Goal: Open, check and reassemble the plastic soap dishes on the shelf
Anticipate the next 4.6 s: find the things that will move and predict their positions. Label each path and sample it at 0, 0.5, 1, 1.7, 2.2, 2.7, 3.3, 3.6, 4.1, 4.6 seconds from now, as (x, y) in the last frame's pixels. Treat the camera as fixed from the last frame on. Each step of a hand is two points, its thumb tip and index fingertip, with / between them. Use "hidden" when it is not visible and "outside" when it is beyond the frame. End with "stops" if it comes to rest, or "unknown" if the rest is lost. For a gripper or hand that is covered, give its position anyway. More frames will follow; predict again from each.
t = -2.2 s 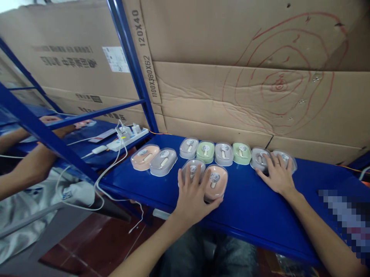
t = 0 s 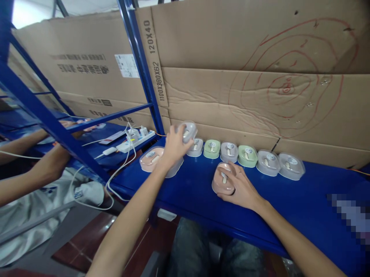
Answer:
pink soap dish with clear lid: (151, 159) (151, 159) (150, 165) (136, 158) (148, 144) (156, 141) (161, 142) (166, 141) stops
grey soap dish with clear lid: (174, 167) (174, 167) (172, 164) (161, 158) (168, 144) (175, 141) (181, 142) stops
grey soap dish with clear lid: (187, 133) (182, 144) (195, 144) stops
left hand: (191, 141)/(186, 129) (188, 144)/(180, 138) (179, 159)/(169, 148) (167, 154)/(156, 146) (170, 138)/(163, 137) (177, 134)/(171, 133) (181, 133)/(175, 133) (184, 139)/(180, 132) (195, 152)/(190, 140) (208, 154)/(207, 142)
right hand: (220, 195)/(218, 169) (219, 195)/(218, 169) (219, 194)/(218, 169) (219, 194)/(218, 169) (219, 195)/(218, 169) (218, 195)/(220, 167) (218, 198)/(219, 166) (251, 172)/(257, 149) (281, 170)/(291, 158) (264, 166)/(273, 155)

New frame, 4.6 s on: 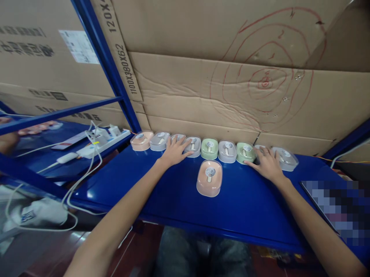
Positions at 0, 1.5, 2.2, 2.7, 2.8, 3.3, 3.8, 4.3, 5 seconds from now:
pink soap dish body: (209, 179) (187, 174) (225, 167) (221, 164) (221, 167) (193, 133) (202, 142) (216, 161) (226, 156)
clear lid of pink soap dish: (209, 175) (187, 170) (225, 161) (222, 159) (225, 159) (237, 154) (217, 168) stops
left hand: (192, 153)/(191, 140) (194, 184)/(190, 160) (220, 180)/(225, 153) (221, 173)/(218, 148) (219, 174)/(218, 148) (188, 133)/(185, 129) (203, 145)/(196, 135) (215, 169)/(213, 147) (215, 180)/(216, 146)
right hand: (247, 160)/(255, 149) (195, 192)/(191, 166) (222, 179)/(225, 152) (223, 169)/(226, 153) (227, 165)/(226, 153) (232, 158)/(235, 147) (219, 177)/(219, 161) (228, 168)/(232, 147) (236, 156)/(226, 156)

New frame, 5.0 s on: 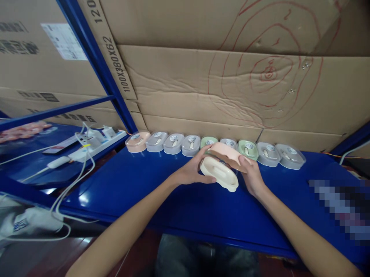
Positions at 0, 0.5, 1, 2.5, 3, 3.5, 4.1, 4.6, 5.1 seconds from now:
pink soap dish body: (228, 156) (237, 150) (233, 155) (181, 172) (181, 172) (181, 172) (182, 171) (189, 159) (211, 161)
cream soap dish tray: (219, 173) (226, 195) (226, 194) (226, 194) (226, 194) (226, 194) (223, 197) (221, 196) (227, 176)
left hand: (217, 183)/(217, 145) (218, 212)/(221, 191) (223, 182)/(215, 174) unknown
right hand: (238, 155)/(228, 155) (242, 153)/(235, 151) (234, 160)/(233, 151) (228, 167)/(224, 164) (230, 166)/(225, 164) (227, 173)/(223, 170) (219, 210)/(215, 189) (227, 214)/(217, 181) (224, 187)/(225, 160)

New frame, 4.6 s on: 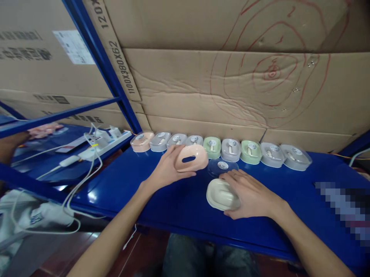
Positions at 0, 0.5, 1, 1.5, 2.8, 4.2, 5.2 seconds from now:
pink soap dish body: (191, 158) (213, 161) (218, 170) (214, 173) (222, 168) (201, 148) (215, 174)
clear lid of pink soap dish: (223, 167) hidden hidden hidden hidden (243, 148) (216, 170)
cream soap dish tray: (223, 195) (229, 176) (228, 181) (225, 186) (222, 167) (202, 154) hidden
left hand: (198, 173)/(190, 145) (214, 181)/(210, 150) (221, 184)/(218, 158) (216, 179)/(218, 168) (215, 168)/(218, 159) (185, 139)/(198, 142) (211, 162)/(217, 162)
right hand: (228, 214)/(219, 180) (226, 186)/(227, 160) (218, 188)/(228, 158) (215, 194)/(226, 152) (228, 164)/(225, 158) (253, 147)/(246, 147) (217, 186)/(215, 163)

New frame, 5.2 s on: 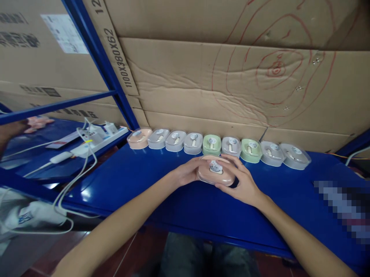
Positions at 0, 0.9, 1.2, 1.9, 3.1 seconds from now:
pink soap dish body: (216, 172) (215, 165) (218, 165) (218, 163) (216, 168)
left hand: (211, 160)/(217, 161) (212, 162)/(213, 154) (215, 170)/(213, 153) (216, 171)/(213, 153) (213, 161)/(213, 157)
right hand: (217, 185)/(216, 161) (225, 168)/(230, 150) (226, 167)/(225, 157) (228, 168)/(227, 155) (225, 165)/(222, 162)

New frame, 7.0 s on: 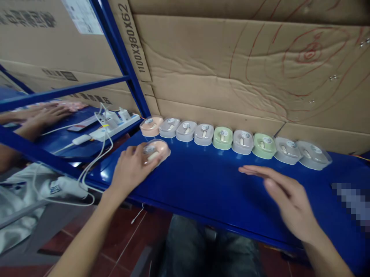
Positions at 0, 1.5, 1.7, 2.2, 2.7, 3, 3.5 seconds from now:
pink soap dish body: (154, 153) (124, 149) stops
clear lid of pink soap dish: (153, 150) (123, 145) stops
grey soap dish body: (243, 143) (241, 154) (240, 154) (243, 153) (229, 161) (227, 159) (220, 149)
clear lid of grey soap dish: (243, 138) (242, 150) (241, 150) (245, 149) (235, 157) (234, 153) (248, 147)
left hand: (159, 157)/(148, 145) (213, 129)/(212, 125) (215, 138)/(215, 142) (219, 137)/(216, 141) (230, 154)/(230, 145) (228, 150)/(228, 144) (215, 132)/(220, 136)
right hand: (263, 182)/(245, 170) (230, 159)/(241, 147) (230, 159)/(242, 144) (239, 159)/(247, 141) (229, 170)/(237, 144) (236, 159)/(236, 144) (262, 148)/(246, 138)

